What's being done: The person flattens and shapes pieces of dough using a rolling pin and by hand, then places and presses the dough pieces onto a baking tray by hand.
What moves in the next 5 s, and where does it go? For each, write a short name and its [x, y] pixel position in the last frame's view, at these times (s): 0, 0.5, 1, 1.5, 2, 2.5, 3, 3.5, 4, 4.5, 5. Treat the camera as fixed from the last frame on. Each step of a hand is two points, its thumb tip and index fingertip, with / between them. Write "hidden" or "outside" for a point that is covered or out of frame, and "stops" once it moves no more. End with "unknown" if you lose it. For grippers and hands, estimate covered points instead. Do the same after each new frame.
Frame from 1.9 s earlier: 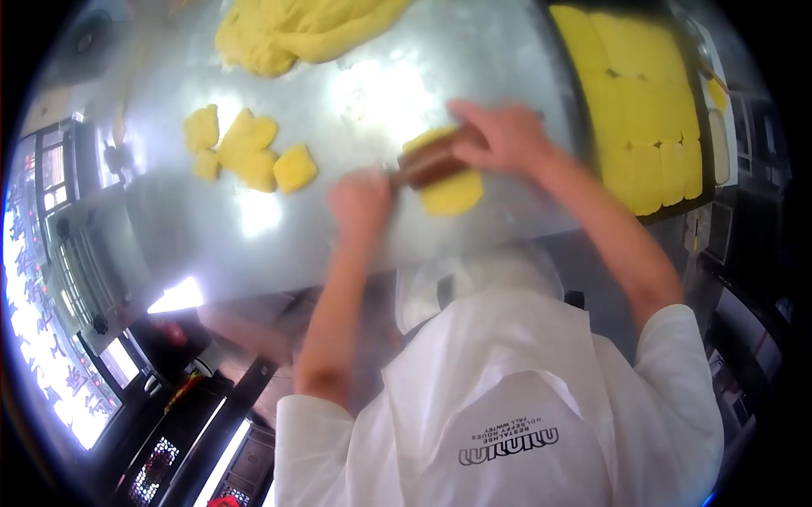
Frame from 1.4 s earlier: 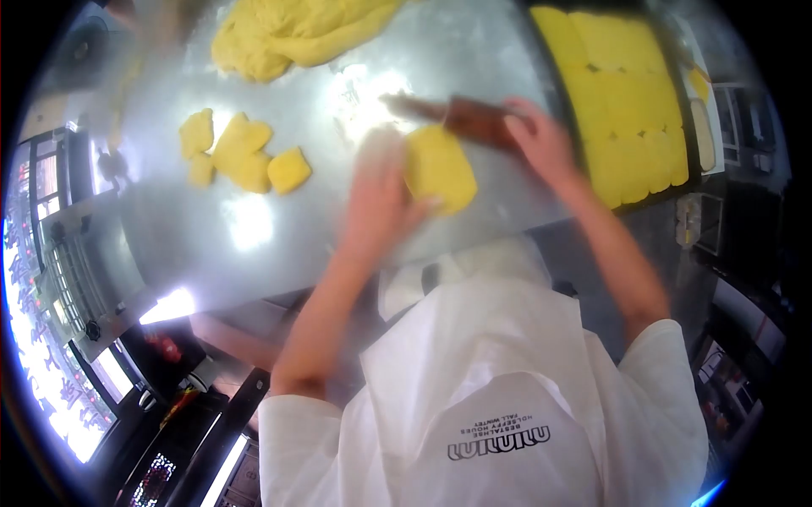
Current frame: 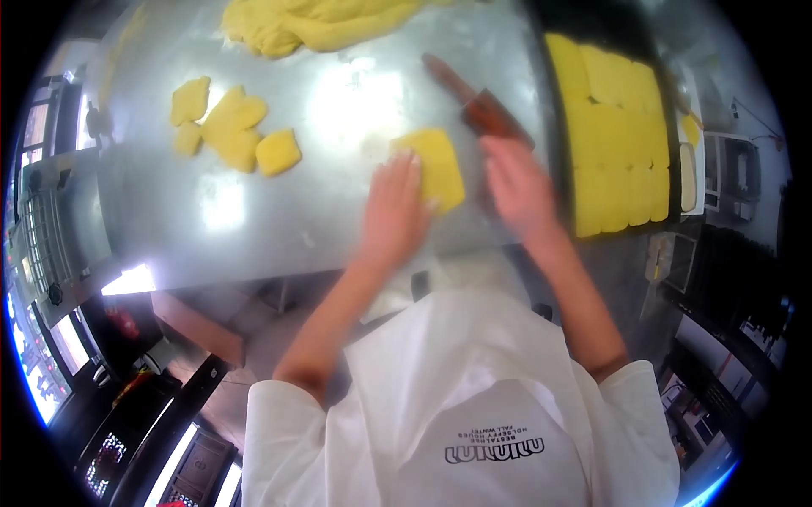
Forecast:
wooden rolling pin: [496, 123] [496, 123] [496, 123] [496, 123] [496, 123] [496, 123] [496, 123] [496, 123] [509, 132] [443, 187] [454, 129]
left hand: [431, 201]/[416, 156] [438, 201]/[419, 153] [439, 194]/[416, 146] [412, 189]/[394, 142] [452, 207]/[437, 152] [420, 216]/[404, 160] [417, 228]/[425, 198] [410, 234]/[418, 202] [480, 190]/[446, 134] [360, 172]/[357, 170] [372, 121]/[363, 119]
right hand: [489, 168]/[494, 137] [437, 178]/[439, 142] [427, 178]/[428, 142] [466, 165]/[466, 139] [460, 161]/[463, 139] [468, 183]/[467, 171] [463, 189]/[472, 175] [455, 175]/[479, 161] [498, 153]/[536, 129] [463, 211]/[467, 161] [469, 123]/[483, 103]

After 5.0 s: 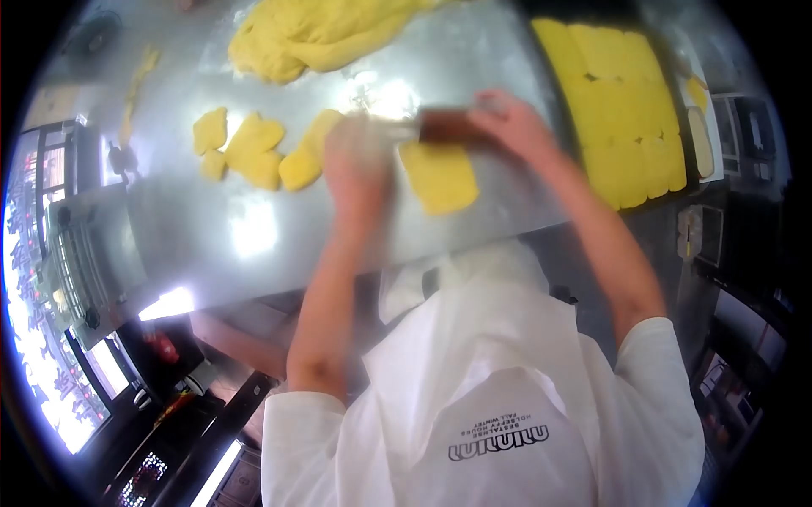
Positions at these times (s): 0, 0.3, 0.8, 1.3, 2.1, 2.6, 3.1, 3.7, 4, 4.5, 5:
wooden rolling pin: [457, 125] [494, 78] stops
flat yellow dough square: [438, 175] [444, 173] [447, 171] [445, 172] [552, 27] outside outside outside stops
left hand: [378, 129]/[370, 128] [434, 146]/[419, 138] [438, 149]/[432, 137] [437, 150]/[436, 143] [543, 1]/outside outside outside outside [547, 7]/outside [537, 8]/outside [524, 9]/outside
right hand: [470, 118]/[482, 98] [497, 98]/[522, 82] [503, 142]/[507, 124] [486, 151]/[482, 133] [559, 57]/[551, 61] [549, 2]/[545, 8] [551, 2]/[554, 11] [559, 11]/[566, 18] outside outside outside

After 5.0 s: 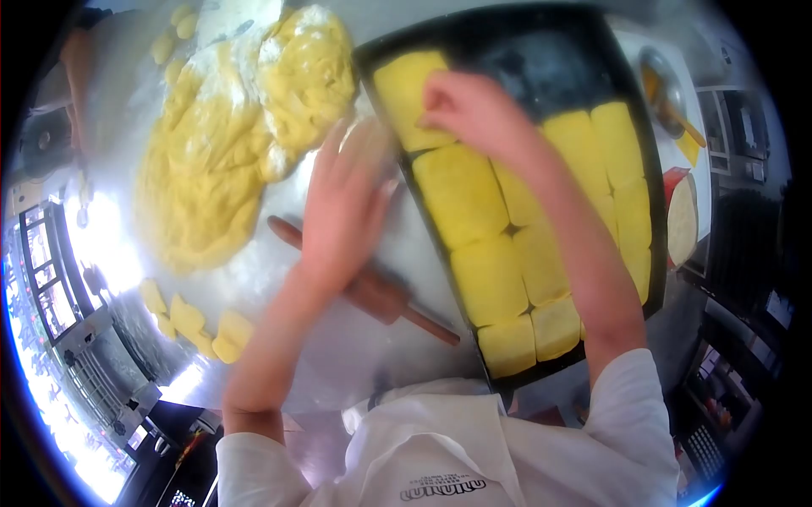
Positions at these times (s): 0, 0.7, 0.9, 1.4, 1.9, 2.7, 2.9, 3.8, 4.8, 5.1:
left hand: [384, 183]/[385, 136] [437, 196]/[412, 146] [435, 196]/[412, 148] [432, 196]/[413, 149] [435, 181]/[412, 128] [456, 116]/[433, 62] [457, 114]/[435, 61] [446, 148]/[443, 104] [436, 156]/[447, 111] [358, 240]/[370, 205]
right hand: [426, 120]/[445, 108] [409, 102]/[393, 83] [405, 108]/[388, 80] [399, 99]/[378, 68] [447, 89]/[433, 60] [454, 77]/[452, 53] [455, 77]/[451, 53] [465, 96]/[484, 98] [462, 115]/[481, 106] [456, 125]/[481, 107]

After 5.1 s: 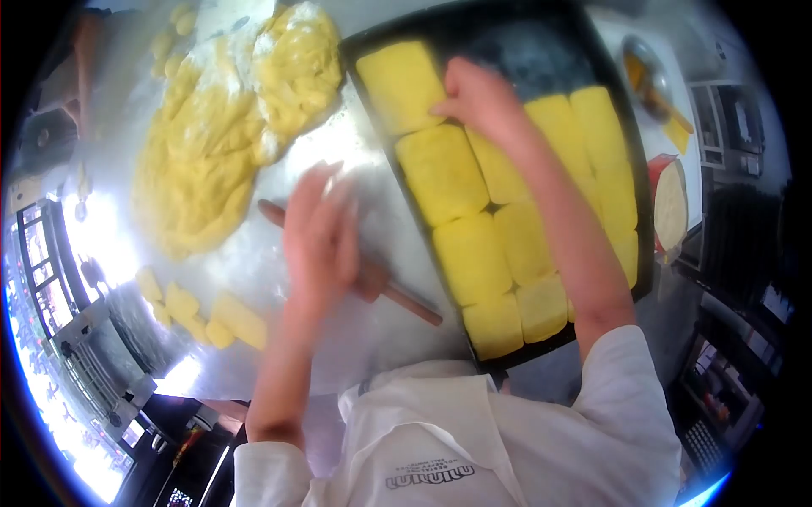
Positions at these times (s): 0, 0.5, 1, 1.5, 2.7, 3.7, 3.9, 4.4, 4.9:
wooden rolling pin: [351, 265] [351, 265] [351, 265] [347, 271] [375, 307] [359, 274] [370, 273] [353, 292] [348, 297]
flat yellow dough square: [402, 87] [401, 88] [408, 106] stops
flat yellow dough square: [241, 319] [241, 319] [234, 328] [229, 351] [299, 354] [308, 336] [307, 336] [272, 405] [309, 360]
left hand: [340, 212]/[351, 178] [357, 307]/[366, 288] [216, 319]/[200, 307] [227, 339]/[219, 331] [317, 343]/[286, 316] [291, 314]/[276, 297] [301, 315]/[289, 312] [300, 398]/[296, 398] [312, 331]/[301, 313]
right hand: [436, 109]/[459, 92] [418, 113]/[428, 95] [356, 249]/[354, 204] [347, 318]/[363, 275] [373, 342]/[396, 306] [380, 297]/[399, 268] [394, 292]/[407, 267] [381, 309]/[394, 286] [374, 311]/[392, 282]

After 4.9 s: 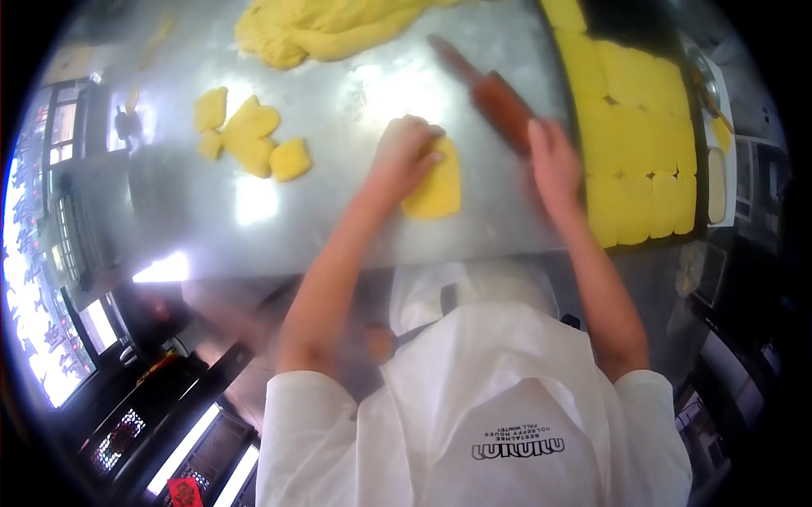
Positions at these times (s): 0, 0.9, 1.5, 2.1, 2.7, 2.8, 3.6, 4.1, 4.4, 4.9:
wooden rolling pin: [506, 112] [424, 149] [437, 204] [492, 92] [499, 87] stops
flat yellow dough square: [431, 177] [423, 184] [420, 165] [418, 176] [413, 179] [414, 178] [425, 176] [426, 174] stops
left hand: [435, 157]/[437, 127] [370, 150]/[358, 168] [371, 197]/[363, 213] [361, 163]/[357, 130] [364, 180]/[364, 147] [367, 176]/[366, 146] [416, 188]/[414, 150] [425, 189]/[424, 148] [389, 145]/[397, 124] [430, 149]/[425, 132]
right hand: [535, 124]/[538, 121] [441, 153]/[445, 116] [448, 213]/[452, 164] [518, 114]/[531, 100] [423, 144]/[411, 148] [422, 144]/[410, 144] [440, 131]/[456, 127] [474, 153]/[476, 141] [477, 186]/[476, 172] [489, 188]/[490, 176]

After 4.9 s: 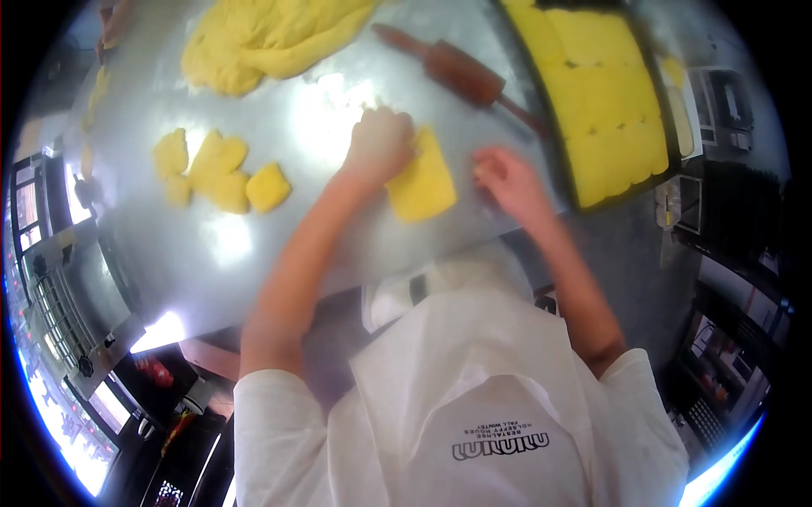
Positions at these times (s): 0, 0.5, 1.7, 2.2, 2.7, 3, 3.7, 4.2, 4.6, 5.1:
flat yellow dough square: [419, 174] [485, 157] outside outside outside outside outside outside outside outside
left hand: [412, 147]/[402, 131] [493, 144]/[496, 119] outside outside [559, 6]/outside [558, 1]/outside [566, 2]/outside outside outside [487, 102]/[496, 61]
right hand: [479, 172]/[476, 161] [525, 130]/[478, 137] outside/[569, 4] [571, 2]/[578, 11] outside outside outside outside outside [536, 31]/[527, 11]

